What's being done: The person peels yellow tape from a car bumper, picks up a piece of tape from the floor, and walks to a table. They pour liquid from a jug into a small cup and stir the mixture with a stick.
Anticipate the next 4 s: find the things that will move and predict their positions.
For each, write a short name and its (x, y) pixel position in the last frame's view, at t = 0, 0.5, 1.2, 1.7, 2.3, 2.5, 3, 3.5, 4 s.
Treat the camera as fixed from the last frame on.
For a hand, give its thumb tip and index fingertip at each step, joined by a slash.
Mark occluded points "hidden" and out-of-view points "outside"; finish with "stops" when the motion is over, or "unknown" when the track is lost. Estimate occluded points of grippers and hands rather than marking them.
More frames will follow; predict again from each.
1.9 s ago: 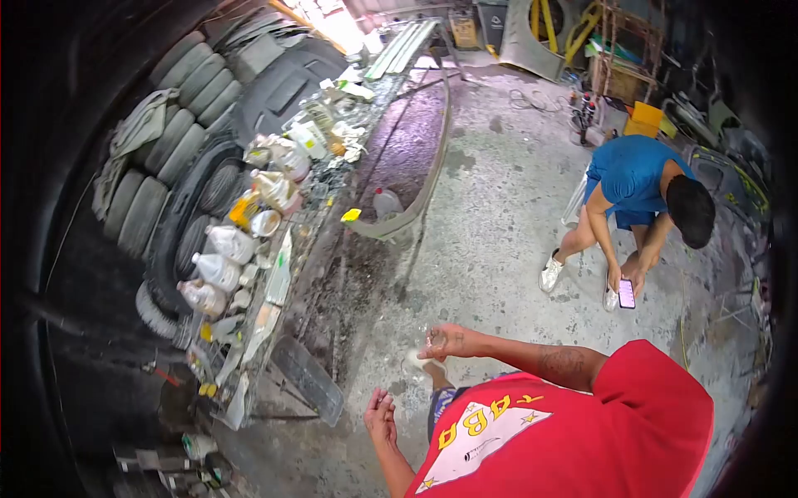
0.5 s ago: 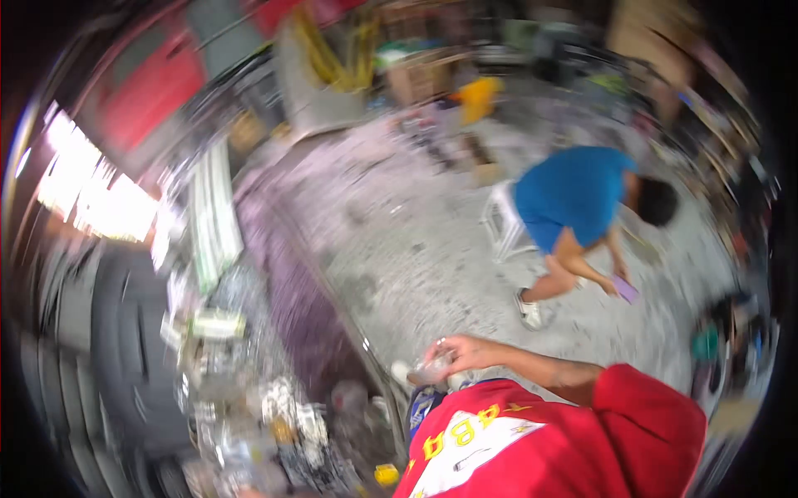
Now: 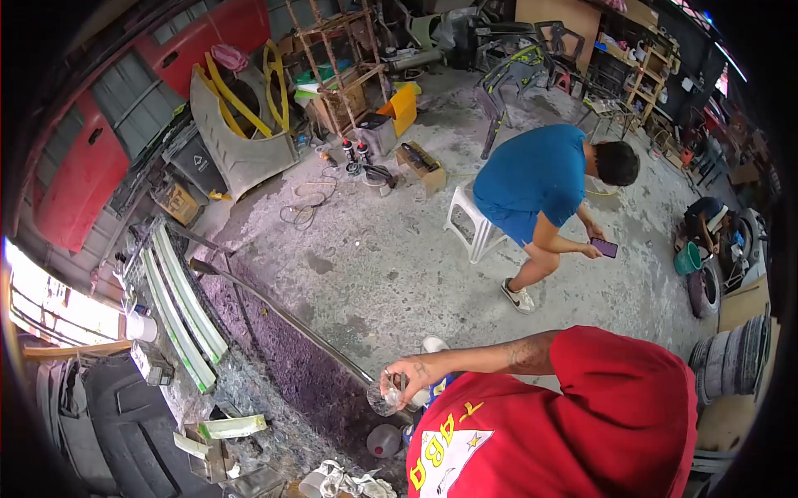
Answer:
small clear plastic cup: (425, 399) (354, 389) (293, 460) (294, 468) (313, 476) (317, 478) (320, 483) stops

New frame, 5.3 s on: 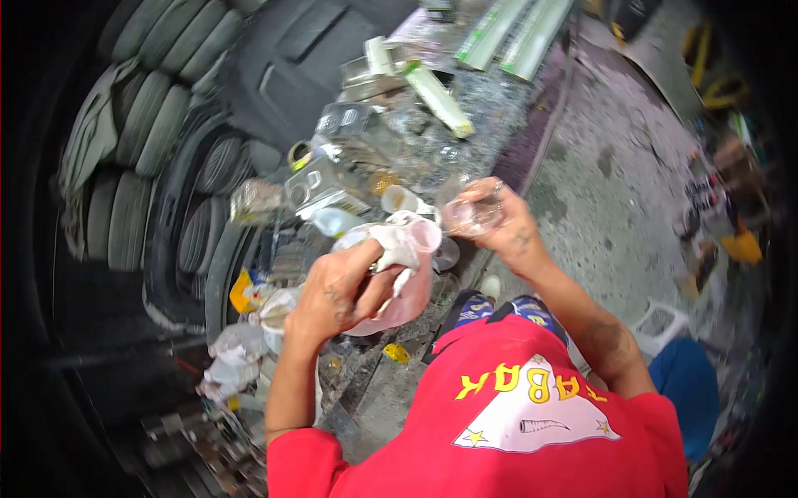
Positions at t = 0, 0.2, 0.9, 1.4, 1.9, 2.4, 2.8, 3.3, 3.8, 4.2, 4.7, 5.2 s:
small clear plastic cup: (468, 207) (459, 201) (527, 253) (534, 234) (539, 239) (559, 223) (537, 215) (479, 208) (463, 223) (455, 229) (454, 229) (432, 220)
large translucent jug with rag on its handle: (389, 276) (306, 301) (298, 265) (312, 257) (289, 250) stops
small white plastic bottle with yellow label: (333, 222) (333, 222) (333, 222) (333, 222) (333, 222) (333, 222) (319, 222) (379, 248) (387, 237) (386, 239) (384, 240) (368, 265)
left hand: (392, 272)/(382, 263) (299, 270)/(300, 263) (269, 254)/(267, 256) (277, 240)/(275, 246) (309, 237)/(306, 245) (323, 217)/(319, 223) (294, 211)/(297, 217) (408, 220)/(384, 221) (423, 237)/(405, 232) (424, 243)/(401, 236) (423, 243)/(401, 239) (389, 248)/(367, 249)
right hand: (456, 227)/(466, 197) (445, 219)/(451, 187) (517, 265)/(519, 239) (528, 241)/(533, 218) (529, 244)/(534, 222) (552, 231)/(563, 205) (532, 231)/(540, 210) (483, 219)/(485, 196) (470, 230)/(475, 209) (465, 238)/(468, 217) (462, 242)/(463, 222) (435, 232)/(438, 211)

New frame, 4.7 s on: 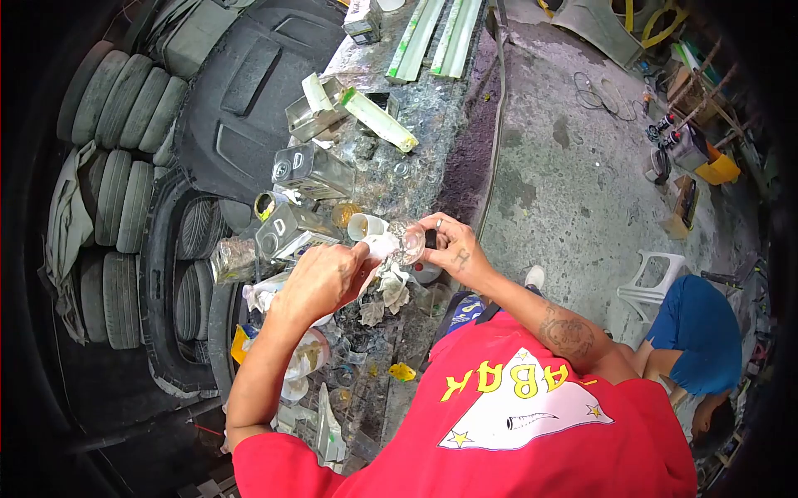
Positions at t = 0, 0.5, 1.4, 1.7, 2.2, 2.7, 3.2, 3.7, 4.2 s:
small clear plastic cup: (405, 242) (383, 239) (373, 264) (373, 258) (416, 212) (506, 245) (489, 241) (487, 272) (541, 396)
small white plastic bottle with yellow label: (349, 268) (343, 294) (337, 320) (337, 320) (318, 296) (320, 264) (324, 266) (324, 266) hidden
left hand: (375, 262)/(354, 263) (346, 274)/(328, 280) (347, 296)/(330, 301) (343, 293)/(325, 300) (278, 286)/(285, 296) (291, 259)/(294, 265) (289, 264)/(290, 269) (324, 242)/(338, 236) (518, 308)/(520, 313)
right hand: (416, 252)/(413, 233) (388, 249)/(386, 229) (381, 271)/(381, 251) (382, 267)/(381, 249) (414, 228)/(411, 198) (498, 258)/(500, 231) (482, 256)/(481, 229) (480, 287)/(484, 261) (535, 407)/(549, 389)

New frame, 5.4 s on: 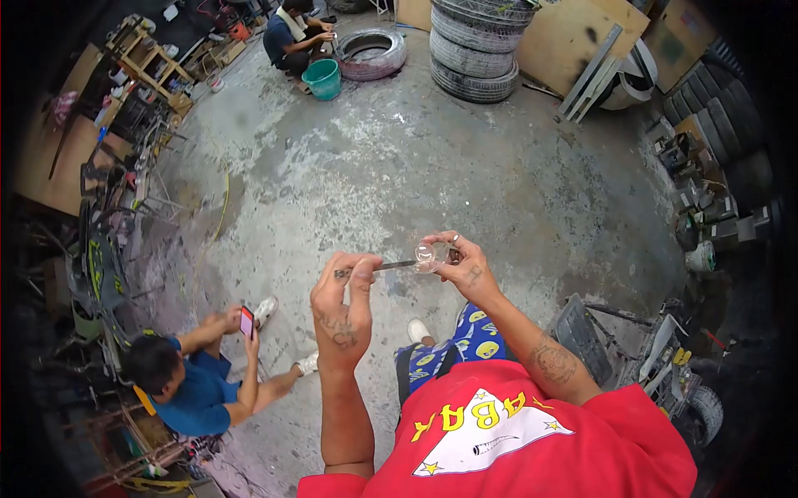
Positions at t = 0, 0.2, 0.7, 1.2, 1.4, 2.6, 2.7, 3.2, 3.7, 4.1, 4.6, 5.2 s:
small clear plastic cup: (428, 254) (417, 183) (401, 67) (285, 51) (247, 52) (119, 144) (114, 155) (90, 205) (81, 253) (74, 296) (78, 340) (89, 377)
thin metal stirring stick: (384, 266) (389, 159) (386, 48) (260, 45) (226, 45) (104, 146) (98, 154) (77, 205) (68, 260) (66, 300) (71, 342) (80, 382)
left hand: (362, 258)/(375, 263) (380, 154)/(386, 155) (377, 50)/(376, 52) (256, 46)/(257, 47) (222, 48)/(223, 48) (102, 147)/(103, 148) (97, 156)/(98, 156) (76, 207)/(77, 208) (70, 258)/(70, 258) (65, 301)/(66, 302) (70, 345)/(71, 344) (81, 383)/(80, 383)
right hand: (426, 265)/(428, 243) (417, 188)/(419, 171) (401, 71)/(397, 62) (284, 52)/(282, 48) (246, 52)/(245, 50) (119, 144)/(117, 146) (114, 156)/(113, 158) (92, 206)/(89, 208) (81, 253)/(81, 257) (74, 296)/(74, 300) (78, 337)/(79, 341) (89, 376)/(90, 378)

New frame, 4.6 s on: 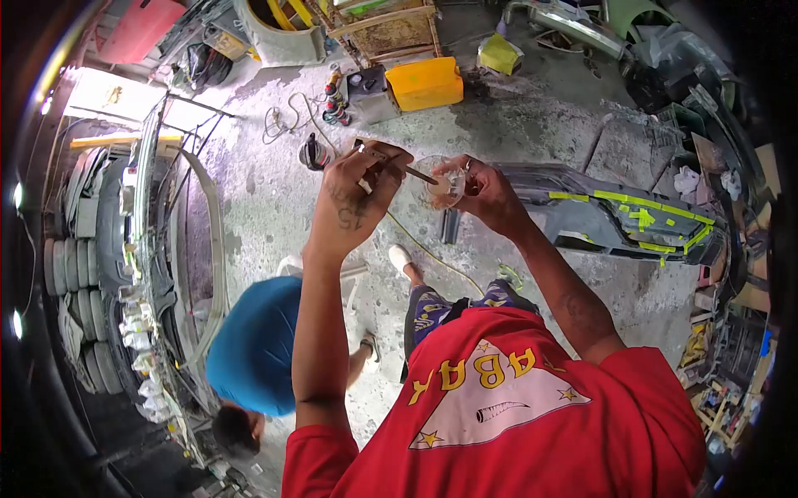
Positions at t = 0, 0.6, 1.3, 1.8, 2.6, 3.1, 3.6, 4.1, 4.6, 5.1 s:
small clear plastic cup: (438, 183) (342, 102) (484, 9) (585, 49) (667, 80) (689, 106) (689, 101) (706, 116) (731, 136) (735, 145)
thin metal stirring stick: (411, 172) (298, 78) outside (591, 20) (679, 57) (704, 92) (709, 90) (723, 97) (746, 130) (747, 141)
left hand: (392, 165)/(406, 157) (291, 83)/(295, 76) outside (594, 14)/(596, 20) (681, 53)/(681, 59) (704, 88)/(705, 93) (710, 87)/(710, 92) (723, 96)/(724, 99) (747, 130)/(747, 133) (751, 143)/(749, 147)
right hand: (437, 202)/(438, 176) (334, 115)/(343, 98) (475, 13)/(493, 14) (577, 44)/(596, 55) (662, 75)/(672, 86) (688, 102)/(693, 114) (688, 95)/(689, 107) (705, 111)/(707, 123) (730, 131)/(731, 141) (733, 140)/(736, 149)

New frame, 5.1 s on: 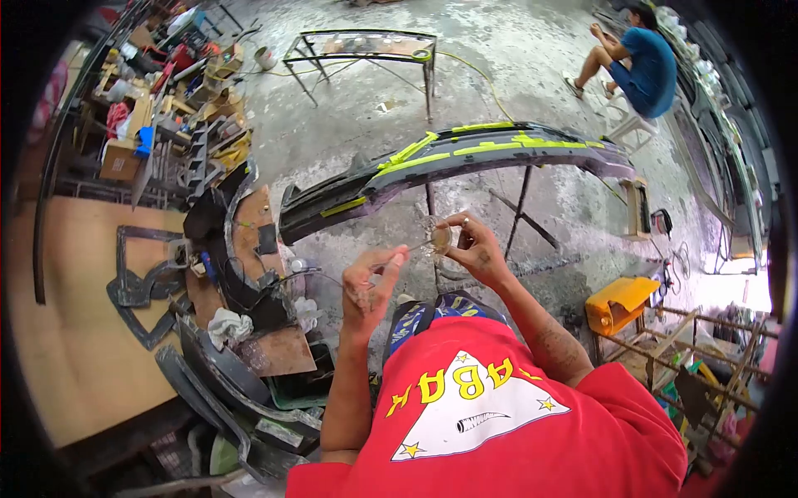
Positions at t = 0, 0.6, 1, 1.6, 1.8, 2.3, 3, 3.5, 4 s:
small clear plastic cup: (438, 237) (427, 233) (411, 237) stops
thin metal stirring stick: (407, 251) (391, 247) (367, 239) (368, 246) (370, 243) (375, 244) (368, 247) stops
left hand: (390, 254)/(394, 245) (386, 252)/(394, 241) (357, 247)/(365, 237) (360, 253)/(370, 245) (358, 251)/(367, 243) stops
right hand: (440, 248)/(440, 227) (428, 243)/(433, 223) (409, 247)/(417, 227) stops

